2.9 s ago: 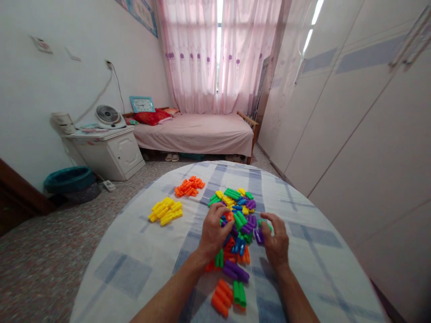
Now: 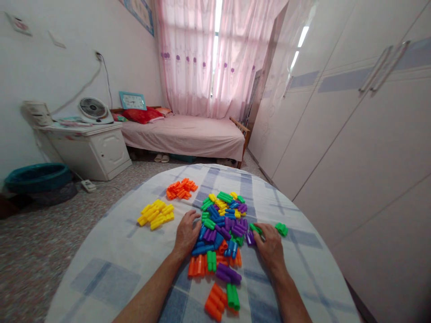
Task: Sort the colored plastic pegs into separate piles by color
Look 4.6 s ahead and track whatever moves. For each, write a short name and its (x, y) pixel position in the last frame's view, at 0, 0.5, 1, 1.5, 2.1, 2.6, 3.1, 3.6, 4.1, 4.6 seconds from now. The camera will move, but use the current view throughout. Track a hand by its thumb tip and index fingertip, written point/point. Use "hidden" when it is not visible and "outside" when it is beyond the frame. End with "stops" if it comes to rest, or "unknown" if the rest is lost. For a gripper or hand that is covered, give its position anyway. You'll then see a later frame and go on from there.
green peg block: (257, 230) (281, 229) (276, 224) stops
green peg block: (239, 240) (239, 240) (239, 240) (247, 237) (283, 234) (279, 239) stops
green peg block: hidden hidden hidden hidden (233, 237) (232, 237) (234, 240) (278, 233) stops
right hand: (254, 231)/(253, 225) (291, 230)/(291, 229) (257, 232)/(257, 233) (243, 238)/(241, 232) (279, 229)/(280, 227) (237, 244)/(232, 234) (235, 242)/(233, 236) (282, 229)/(281, 229) (249, 232)/(246, 232) (232, 240)/(228, 230)

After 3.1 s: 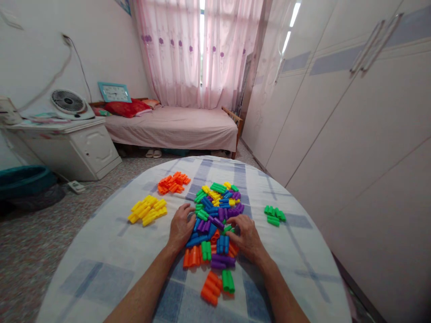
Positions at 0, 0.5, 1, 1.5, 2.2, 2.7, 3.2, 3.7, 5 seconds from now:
green peg block: (228, 229) (270, 218) stops
green peg block: hidden hidden hidden hidden (242, 215) (276, 217) stops
green peg block: (202, 214) (202, 214) (202, 214) (202, 214) (202, 214) (202, 214) (205, 216) (213, 218) (283, 218)
left hand: (194, 214)/(196, 210) (194, 214)/(196, 210) (194, 215)/(196, 210) (194, 214)/(196, 210) (194, 214)/(196, 211) (194, 215)/(196, 211) (203, 219)/(203, 214) (207, 221)/(208, 218) (201, 215)/(203, 205)
right hand: (230, 231)/(227, 225) (275, 215)/(274, 214) (243, 220)/(240, 220) (227, 229)/(222, 219) (244, 221)/(243, 216) (275, 217)/(275, 214) (242, 218)/(240, 211) (225, 227)/(222, 216) (280, 217)/(286, 211)

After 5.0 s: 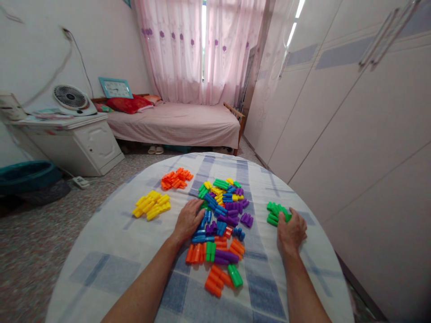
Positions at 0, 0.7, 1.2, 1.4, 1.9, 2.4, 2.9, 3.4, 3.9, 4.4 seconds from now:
green peg block: (203, 205) (206, 208) (221, 211) (222, 214) (287, 209) (292, 216) (288, 216) (286, 222) stops
left hand: (204, 210)/(206, 201) (202, 208)/(204, 204) (214, 210)/(215, 207) (218, 217)/(219, 208) (209, 212)/(211, 208) (207, 211)/(210, 209) (209, 216)/(212, 213) (207, 213)/(212, 212) (207, 210)/(212, 211) (205, 207)/(209, 205)
right hand: (283, 213)/(289, 208) (245, 213)/(243, 203) (228, 221)/(228, 205) (230, 219)/(228, 208) (294, 213)/(292, 206) (290, 214)/(293, 210) (286, 212)/(289, 207) (256, 203)/(255, 195) (249, 205)/(247, 201) (237, 192)/(239, 185)

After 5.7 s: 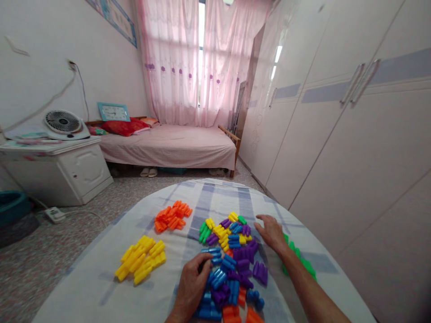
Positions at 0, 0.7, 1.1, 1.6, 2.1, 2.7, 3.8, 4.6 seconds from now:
green peg block: (242, 220) (268, 226) (244, 243) (252, 243) (278, 249) hidden hidden hidden
yellow peg block: (233, 217) (258, 226) (233, 248) (207, 259) (208, 259) (188, 252) (131, 287) (131, 287)
yellow peg block: (210, 223) (210, 223) (210, 223) (210, 223) (210, 223) (210, 223) (210, 224) (137, 249)
left hand: (211, 261)/(215, 258) (210, 261)/(215, 257) (210, 257)/(214, 251) (208, 255)/(210, 253) (210, 257)/(211, 253) (188, 251)/(189, 240) (210, 231)/(211, 218) (145, 246)/(144, 232)
right hand: (257, 223)/(257, 218) (268, 227)/(265, 221) (246, 249)/(240, 239) (254, 249)/(247, 239) (274, 251)/(270, 244) (262, 265)/(257, 256) (260, 264)/(254, 258) (259, 265)/(254, 259)

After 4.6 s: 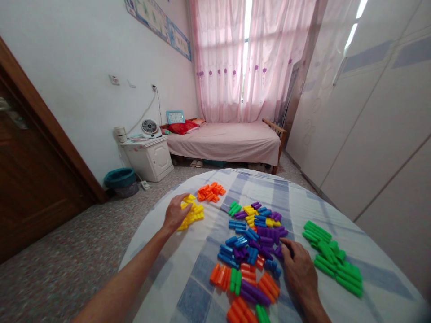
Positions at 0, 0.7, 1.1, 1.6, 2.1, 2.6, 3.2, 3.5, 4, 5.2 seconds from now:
yellow peg block: (186, 204) (177, 207) (177, 207) (177, 207) (177, 207) hidden hidden hidden hidden hidden
yellow peg block: (250, 211) (250, 211) (252, 209) (232, 211) (227, 212) (193, 196) (189, 202) (189, 202) (189, 202) hidden
yellow peg block: hidden hidden hidden (255, 211) (255, 211) (255, 211) (255, 211) (255, 211) (256, 211) (189, 201)
left hand: (191, 203)/(190, 195) (219, 205)/(222, 199) (251, 212)/(250, 208) (216, 203)/(220, 201) (229, 216)/(229, 208) (194, 198)/(193, 190) (228, 201)/(230, 197) (253, 212)/(257, 212) (254, 213)/(258, 211) (214, 213)/(216, 208)

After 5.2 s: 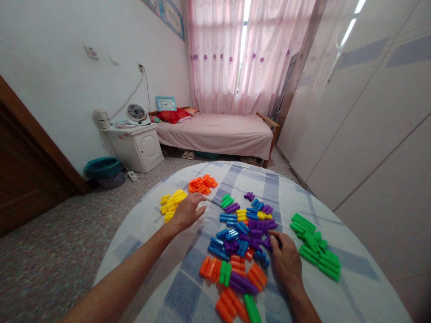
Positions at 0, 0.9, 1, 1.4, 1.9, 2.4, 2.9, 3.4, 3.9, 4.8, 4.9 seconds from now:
purple peg block: (232, 208) (236, 203) (236, 202) (205, 222) (181, 248) hidden hidden hidden (171, 255) hidden hidden
purple peg block: (250, 196) (250, 196) (250, 196) (250, 196) (250, 196) (250, 196) (248, 196) (187, 235) (181, 238) hidden hidden
purple peg block: hidden hidden hidden (231, 246) (231, 246) (231, 246) (231, 246) (231, 246) (231, 246) (185, 238) (185, 238)
left hand: (205, 205)/(207, 201) (236, 206)/(236, 202) (235, 206)/(236, 200) (206, 226)/(210, 217) (188, 250)/(190, 236) (242, 200)/(248, 193) (248, 201)/(252, 195) (189, 240)/(194, 226) (215, 253)/(221, 246) (184, 231)/(188, 229) (179, 233)/(183, 230)

